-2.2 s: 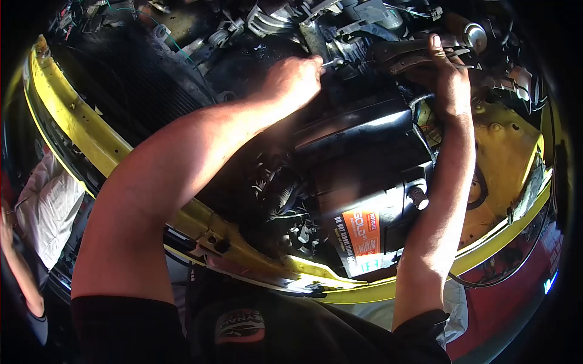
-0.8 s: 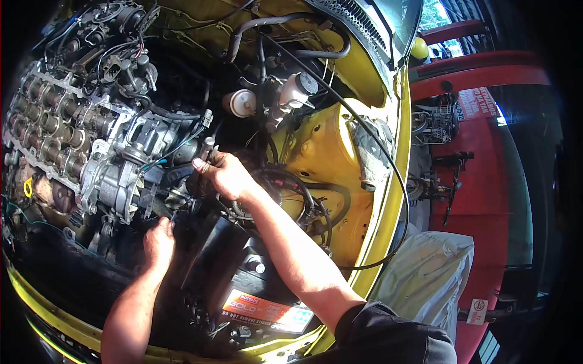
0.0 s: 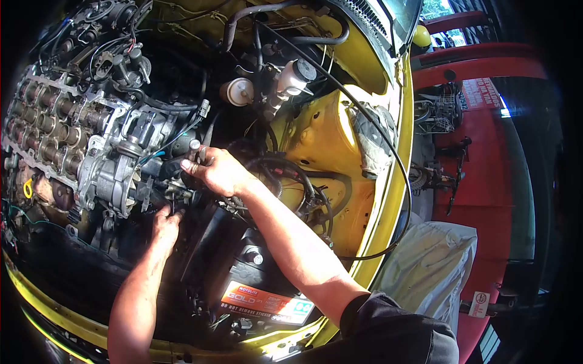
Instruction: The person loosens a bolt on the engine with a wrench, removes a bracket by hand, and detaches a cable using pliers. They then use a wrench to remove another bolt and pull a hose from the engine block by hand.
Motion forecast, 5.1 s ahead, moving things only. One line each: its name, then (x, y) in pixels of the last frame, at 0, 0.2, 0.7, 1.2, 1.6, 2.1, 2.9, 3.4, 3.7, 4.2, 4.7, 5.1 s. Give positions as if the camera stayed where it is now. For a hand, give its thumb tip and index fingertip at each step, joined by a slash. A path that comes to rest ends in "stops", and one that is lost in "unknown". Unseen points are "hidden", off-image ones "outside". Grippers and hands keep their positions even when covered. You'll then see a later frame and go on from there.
silver combination wrench: (173, 206) (166, 201) (164, 205) (170, 193) (168, 200) (166, 199) (168, 194) (165, 192) (161, 199) (164, 193) (165, 197) (161, 198)
left hand: (180, 211)/(182, 208) (176, 204)/(177, 208) (174, 200)/(173, 201) (176, 201)/(176, 203) (178, 202)/(178, 203) (175, 200)/(177, 199) (173, 197)/(169, 202) (170, 197)/(166, 200) (172, 199)/(174, 196) (169, 200)/(166, 201) (172, 200)/(171, 205) (171, 200)/(172, 201)

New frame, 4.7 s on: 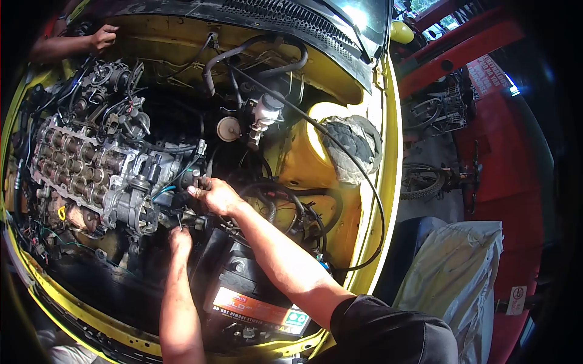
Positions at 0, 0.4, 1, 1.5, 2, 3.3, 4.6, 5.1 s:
silver combination wrench: (179, 224) (177, 225) (177, 227) (184, 224) (188, 221) (179, 225) (224, 265) (222, 261)
locking pliers: (197, 191) (197, 192) (197, 194) (197, 197) (197, 193) (198, 190) (196, 194) (214, 214)
left hand: (185, 226)/(186, 231) (185, 226)/(186, 227) (186, 227)/(185, 228) (186, 227)/(185, 228) (186, 226)/(188, 227) (185, 225)/(187, 227) (221, 272)/(212, 257) (226, 262)/(210, 257)
right hand: (190, 188)/(199, 195) (189, 190)/(197, 192) (189, 191)/(195, 193) (188, 195)/(195, 193) (190, 194)/(198, 196) (190, 183)/(198, 190) (192, 191)/(192, 191) (207, 219)/(211, 205)

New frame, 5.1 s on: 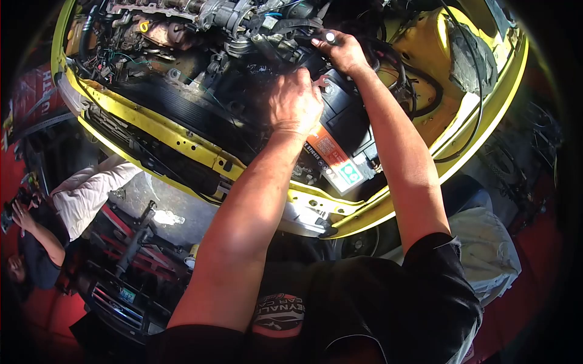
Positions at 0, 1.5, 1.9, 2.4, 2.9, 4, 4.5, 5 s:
silver combination wrench: (312, 84) (300, 86) (335, 123) (320, 138) stops
left hand: (317, 83)/(303, 73) (304, 88)/(291, 74) (347, 134)/(342, 116) (266, 59)/(260, 50) (278, 56)/(280, 47) stops
right hand: (312, 42)/(320, 34) (322, 55)/(320, 61) (318, 53)/(322, 53) (321, 47)/(328, 50) (322, 41)/(330, 47) stops

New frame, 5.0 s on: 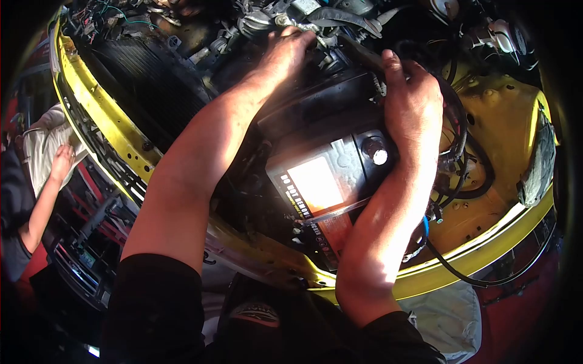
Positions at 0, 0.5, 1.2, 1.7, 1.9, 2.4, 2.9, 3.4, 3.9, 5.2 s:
locking pliers: (372, 60) (370, 59) (369, 58) (369, 55) (369, 52) (379, 50) stops
left hand: (308, 54)/(314, 40) (307, 58)/(313, 48) (308, 53)/(316, 45) (305, 53)/(312, 38) (307, 51)/(311, 43) (307, 52)/(308, 40) (299, 47)/(301, 40) (302, 54)/(310, 45) stops

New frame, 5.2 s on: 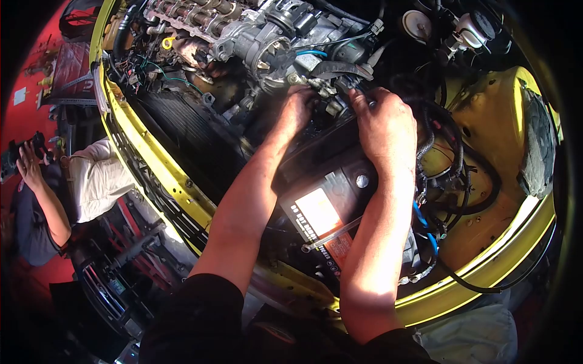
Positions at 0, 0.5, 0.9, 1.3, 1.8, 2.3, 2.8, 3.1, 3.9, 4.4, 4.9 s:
left hand: (314, 105)/(317, 97) (314, 108)/(318, 100) (309, 102)/(309, 92) (298, 88)/(306, 91) (314, 104)/(320, 98) (320, 111)/(320, 108) (325, 109)/(328, 104) (321, 108)/(329, 100) (313, 110)/(323, 104) (257, 129)/(258, 133) (248, 128)/(244, 129)
right hand: (354, 93)/(370, 104) (355, 92)/(371, 104) (355, 93)/(371, 102) (353, 93)/(369, 100) (350, 92)/(367, 99) (355, 87)/(370, 89) (358, 81)/(375, 91) (361, 79)/(378, 93) stops

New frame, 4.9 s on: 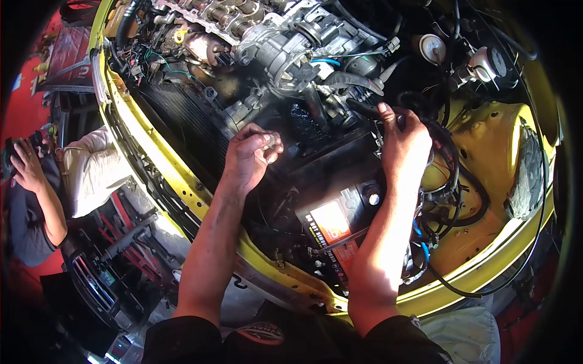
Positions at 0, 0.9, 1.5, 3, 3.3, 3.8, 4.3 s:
left hand: (266, 136)/(262, 138) (332, 129)/(332, 125) (287, 108)/(284, 109) (340, 119)/(340, 115) (339, 111)/(331, 105) (343, 115)/(345, 103) (219, 151)/(215, 146)
right hand: (381, 107)/(396, 115) (373, 109)/(394, 112) (374, 113)/(392, 119) (384, 106)/(397, 115) (384, 105)/(397, 120) (390, 111)/(407, 117) (391, 104)/(403, 115)

